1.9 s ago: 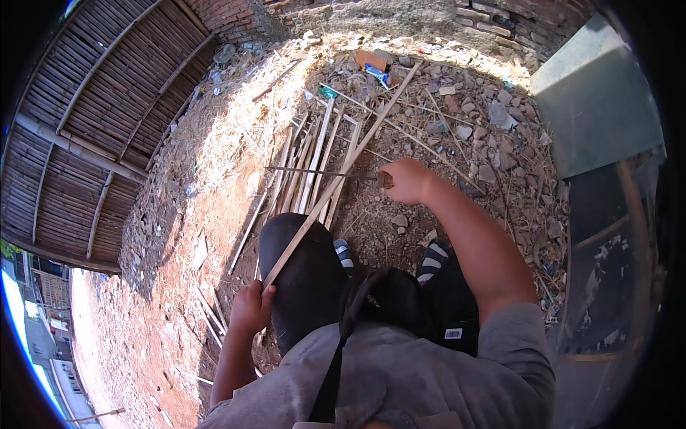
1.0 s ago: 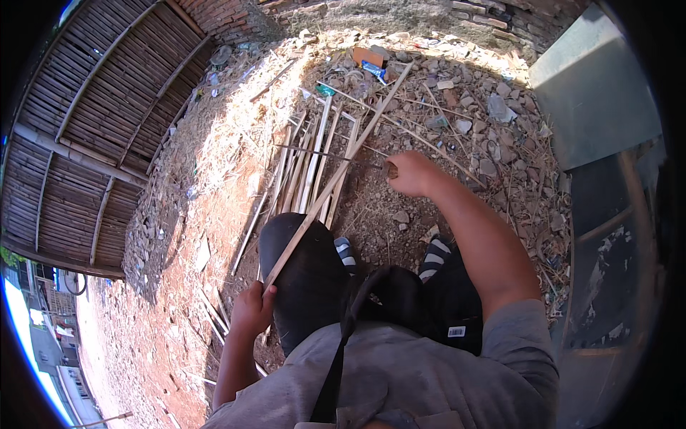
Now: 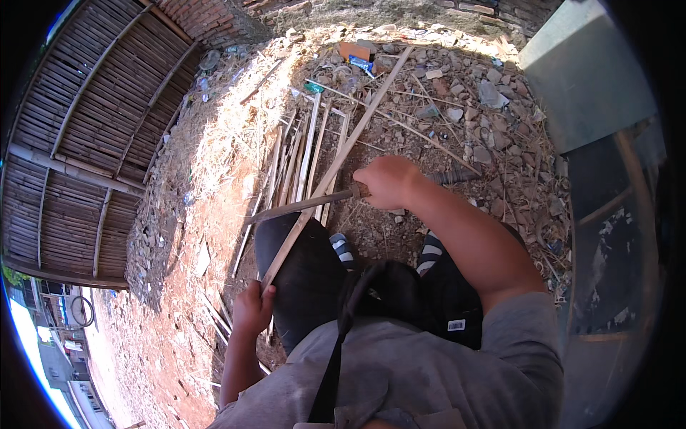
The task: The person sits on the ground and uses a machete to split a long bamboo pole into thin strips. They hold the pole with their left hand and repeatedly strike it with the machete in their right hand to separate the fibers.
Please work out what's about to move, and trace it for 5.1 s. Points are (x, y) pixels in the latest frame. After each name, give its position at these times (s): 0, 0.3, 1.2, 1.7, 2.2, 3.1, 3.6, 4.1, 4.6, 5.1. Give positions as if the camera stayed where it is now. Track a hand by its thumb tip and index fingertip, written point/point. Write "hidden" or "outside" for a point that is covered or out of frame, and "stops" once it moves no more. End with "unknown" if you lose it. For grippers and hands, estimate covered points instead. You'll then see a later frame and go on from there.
long flat bamboo strip: (337, 167) (337, 169) (338, 167) (340, 165) (343, 170) (324, 166) (326, 168) (329, 171) (327, 167) (327, 180)
machete with wooden handle: (308, 204) (329, 145) (351, 111) (350, 112) (365, 101) (316, 184) (319, 152) (331, 135) (327, 130) (316, 167)
left hand: (273, 286)/(261, 292) (271, 287)/(257, 293) (272, 284)/(261, 293) (269, 283)/(260, 292) (270, 283)/(258, 290) (265, 290)/(258, 294) (266, 289)/(259, 296) (268, 290)/(257, 299) (272, 292)/(261, 295) (269, 320)/(260, 330)
right hand: (378, 188)/(376, 180) (390, 170)/(386, 162) (397, 159)/(401, 151) (391, 157)/(395, 143) (404, 149)/(409, 136) (378, 189)/(378, 173) (377, 173)/(375, 164) (384, 166)/(382, 156) (382, 163)/(382, 151) (386, 175)/(381, 163)

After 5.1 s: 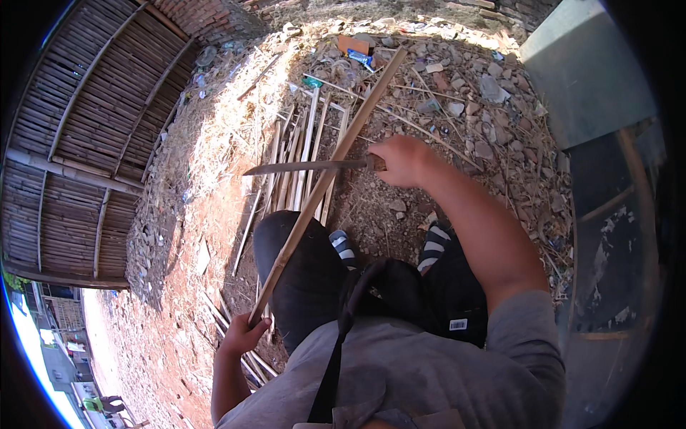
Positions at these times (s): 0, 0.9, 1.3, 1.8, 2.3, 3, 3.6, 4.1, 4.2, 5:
machete with wooden handle: (314, 165) (352, 105) (352, 104) (347, 110) (351, 113) (347, 104) (330, 124) (332, 131) (315, 173) (345, 113)
left hand: (270, 321)/(261, 331) (272, 319)/(257, 327) (273, 318)/(256, 324) (273, 317)/(252, 323) (272, 316)/(252, 323) (260, 305)/(249, 302) (264, 305)/(255, 309) stops
right hand: (385, 172)/(380, 160) (406, 142)/(409, 130) (403, 143)/(404, 130) (402, 145)/(404, 132) (407, 148)/(406, 133) (394, 145)/(405, 134) (390, 156)/(387, 139) (389, 163)/(389, 146) (379, 184)/(378, 167) (395, 154)/(402, 143)

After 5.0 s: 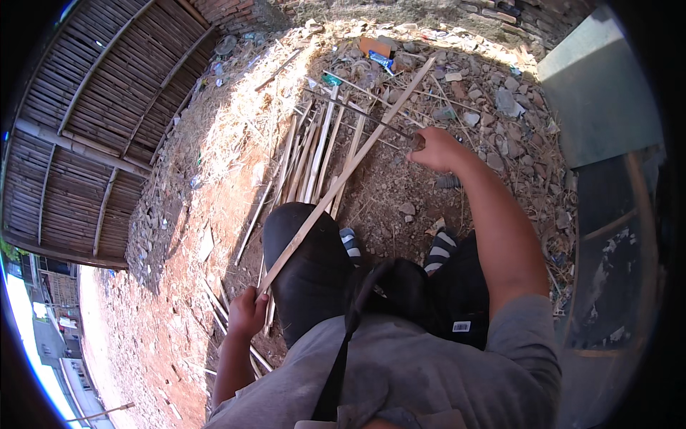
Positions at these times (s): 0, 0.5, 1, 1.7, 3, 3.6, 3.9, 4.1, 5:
long flat bamboo strip: (345, 175) (349, 178) (348, 182) (349, 181) (351, 181) (340, 171) (343, 178) (345, 177) (299, 187)
machete with wooden handle: (363, 114) (377, 103) (366, 109) (332, 177) (393, 95) (381, 105) (329, 190) (397, 104) (340, 147)
left hand: (265, 294)/(255, 302) (262, 295)/(251, 300) (263, 297)/(252, 302) (264, 296)/(254, 301) (264, 294)/(253, 299) (268, 294)/(257, 302) (265, 296)/(255, 303) (266, 295)/(254, 299) (220, 214)/(199, 209)
right hand: (410, 158)/(417, 147) (412, 152)/(420, 142) (416, 157)/(421, 146) (400, 182)/(401, 171) (422, 146)/(428, 133) (409, 156)/(420, 153) (394, 184)/(395, 173) (421, 141)/(429, 130) (393, 190)/(390, 161)

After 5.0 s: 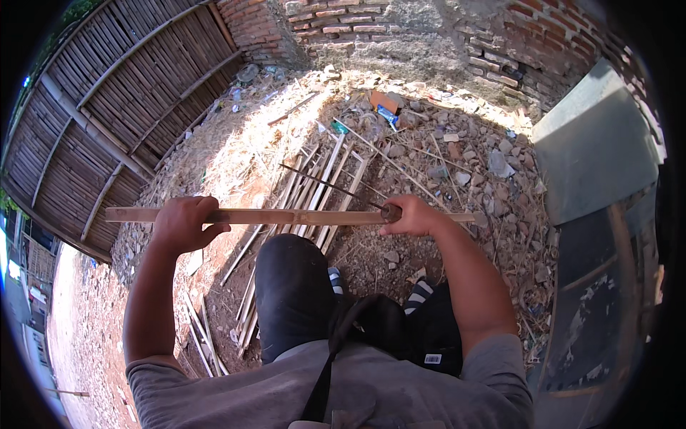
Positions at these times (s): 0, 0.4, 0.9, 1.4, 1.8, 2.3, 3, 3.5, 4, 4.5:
long flat bamboo strip: (300, 218) (279, 187) (289, 93) (428, 75) (443, 84) (357, 93) (342, 215) (340, 217) (343, 218) (350, 218)
machete with wooden handle: (341, 190) (354, 158) (411, 125) (458, 118) (489, 123) (465, 94) (324, 228) (347, 182) (365, 173) (384, 155)
left hand: (227, 227)/(209, 218) (218, 189)/(209, 151) (344, 240)/(323, 194) (414, 214)/(411, 199) (400, 179)/(401, 178) (269, 197)/(273, 224) (252, 327)/(247, 339) (257, 326)/(251, 338) (255, 324)/(248, 334) (251, 322)/(245, 333)
right hand: (382, 233)/(383, 208) (388, 213)/(393, 189) (399, 187)/(407, 182) (416, 169)/(425, 168) (442, 148)/(445, 151) (451, 148)/(462, 149) (384, 239)/(380, 225) (395, 218)/(394, 202) (411, 211)/(413, 200) (425, 198)/(423, 186)

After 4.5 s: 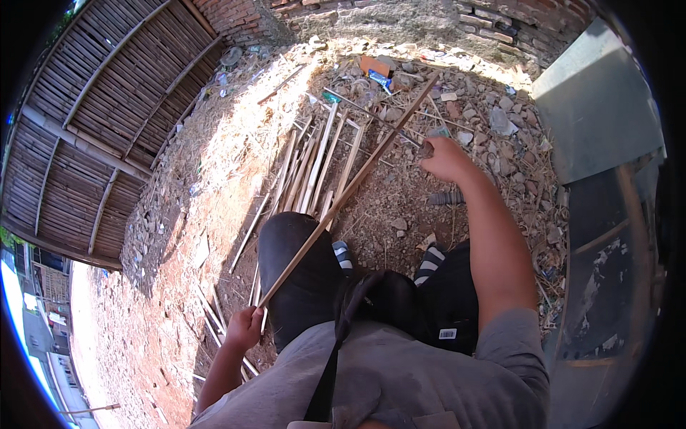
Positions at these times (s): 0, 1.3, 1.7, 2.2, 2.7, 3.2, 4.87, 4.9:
long flat bamboo strip: (350, 189) (359, 197) (344, 186) (357, 190) (354, 195) (356, 202) (335, 191) (335, 190)
machete with wooden handle: (378, 119) (440, 109) (423, 96) (340, 172) (333, 183) (328, 201) (306, 211) (304, 214)
left hand: (260, 309)/(256, 321) (257, 307)/(253, 317) (258, 302)/(254, 304) (269, 313)/(262, 323) (273, 316)/(265, 326) stops
right hand: (427, 161)/(423, 148) (450, 147)/(458, 138) (442, 145)/(451, 135) (398, 188)/(395, 172) (390, 197)/(394, 184) (389, 209)/(388, 196) (370, 217)/(367, 211) (369, 217)/(366, 212)

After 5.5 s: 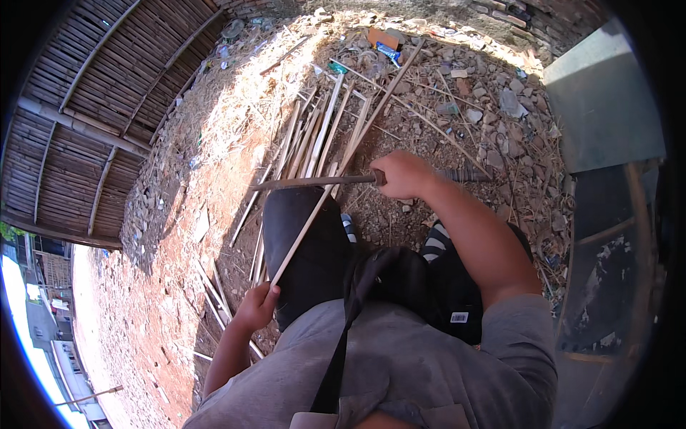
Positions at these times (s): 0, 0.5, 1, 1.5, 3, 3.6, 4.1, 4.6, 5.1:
machete with wooden handle: (318, 181) (320, 171) (316, 172) (327, 156) (333, 131) (331, 148) (336, 148) (331, 169) (325, 178)
right hand: (382, 185)/(382, 179) (384, 181)/(384, 176) (382, 179)/(381, 173) (386, 173)/(389, 158) (399, 152)/(398, 141) (402, 152)/(398, 140) (401, 160)/(406, 145) (399, 163)/(400, 150) (396, 169)/(396, 156)

